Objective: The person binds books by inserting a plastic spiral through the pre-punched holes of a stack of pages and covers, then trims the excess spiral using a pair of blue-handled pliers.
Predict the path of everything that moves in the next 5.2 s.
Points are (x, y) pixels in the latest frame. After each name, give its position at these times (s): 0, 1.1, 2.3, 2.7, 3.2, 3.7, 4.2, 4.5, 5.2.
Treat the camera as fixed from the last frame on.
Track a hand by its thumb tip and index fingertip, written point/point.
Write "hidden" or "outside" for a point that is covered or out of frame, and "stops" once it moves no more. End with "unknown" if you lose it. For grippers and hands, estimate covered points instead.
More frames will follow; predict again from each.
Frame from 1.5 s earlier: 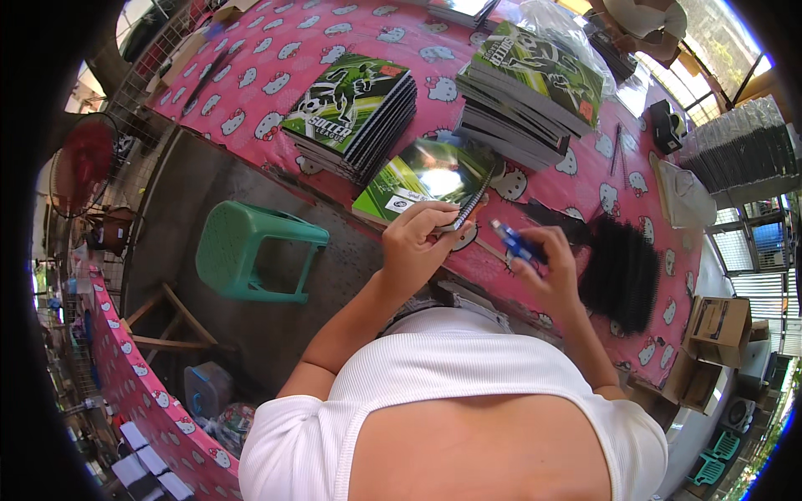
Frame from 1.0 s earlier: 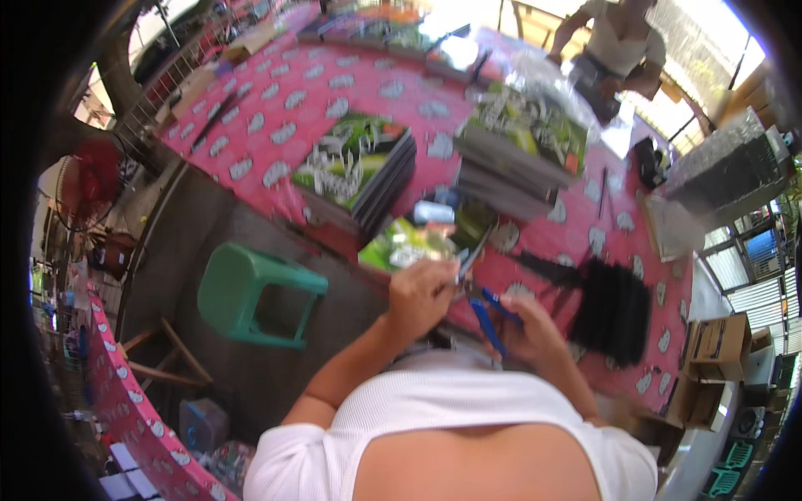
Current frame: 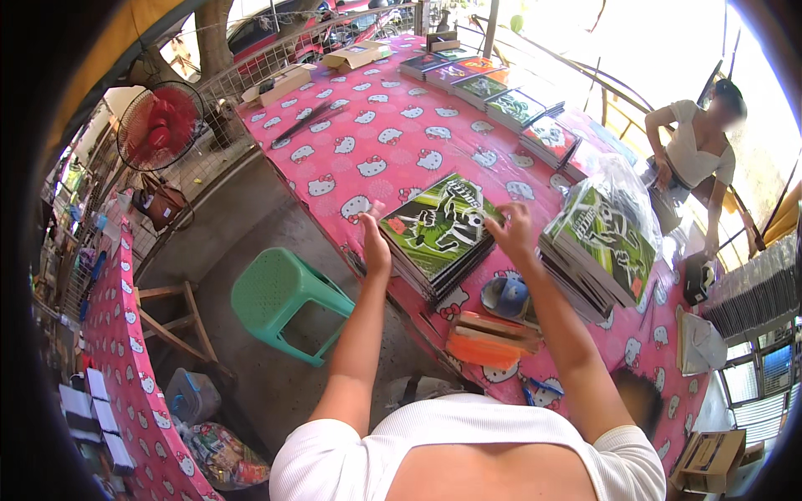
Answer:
green soccer-cover notebook: (604, 240) (534, 293) (512, 327) (510, 333) (524, 347) (498, 337) (499, 323) (500, 315) (497, 321)
left hand: (355, 210)/(376, 203) (492, 271)/(496, 265) (491, 334)/(456, 291) (476, 299)/(473, 286) (506, 327)/(488, 296) (549, 368)/(557, 350) (551, 367)/(546, 360) (556, 357)/(548, 353) (555, 359)/(549, 353)
right hand: (497, 214)/(507, 199) (539, 331)/(535, 317) (520, 358)/(547, 330) (608, 355)/(627, 350) (620, 353)/(627, 344) (568, 358)/(570, 353) (564, 361)/(565, 359) (574, 348)/(568, 344) (564, 359)/(565, 349)

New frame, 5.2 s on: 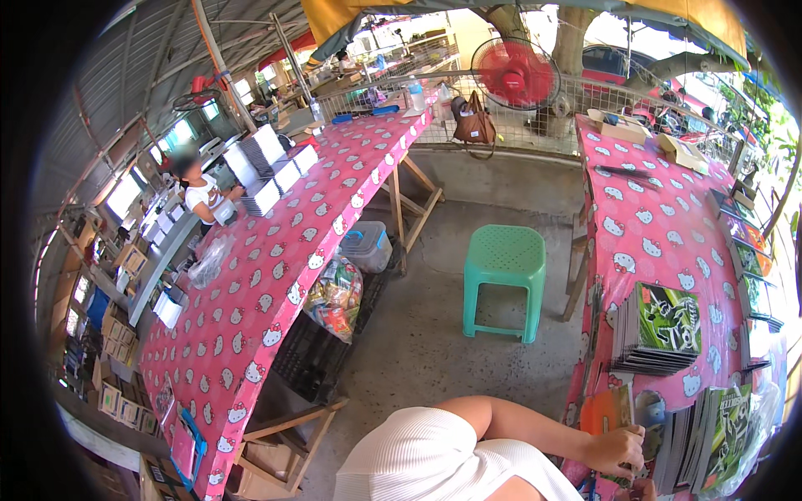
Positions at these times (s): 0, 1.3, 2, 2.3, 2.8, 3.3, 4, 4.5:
green soccer-cover notebook: (625, 420) (620, 432) (618, 430) (618, 437) stops
blue and gray shoe: (650, 416) (650, 416) (650, 416) (647, 421) (653, 423) (642, 460) (668, 442) (644, 408)
black plastic spiral coil: hidden (624, 474) (621, 458) (618, 466) (624, 455) (627, 451) (630, 441) (623, 436)
left hand: (626, 478)/(629, 470) (614, 469)/(629, 467) (616, 462)/(627, 458) (614, 466)/(628, 459) (617, 458)/(628, 445) (615, 456)/(642, 437) (624, 420)/(637, 398) (619, 393)/(631, 378)
right hand: (627, 486)/(635, 481) (617, 478)/(630, 481) (617, 474)/(626, 475) (625, 452)/(637, 447) (634, 450)/(652, 438) (627, 474)/(652, 457) (638, 445)/(660, 421) (640, 427)/(652, 406)

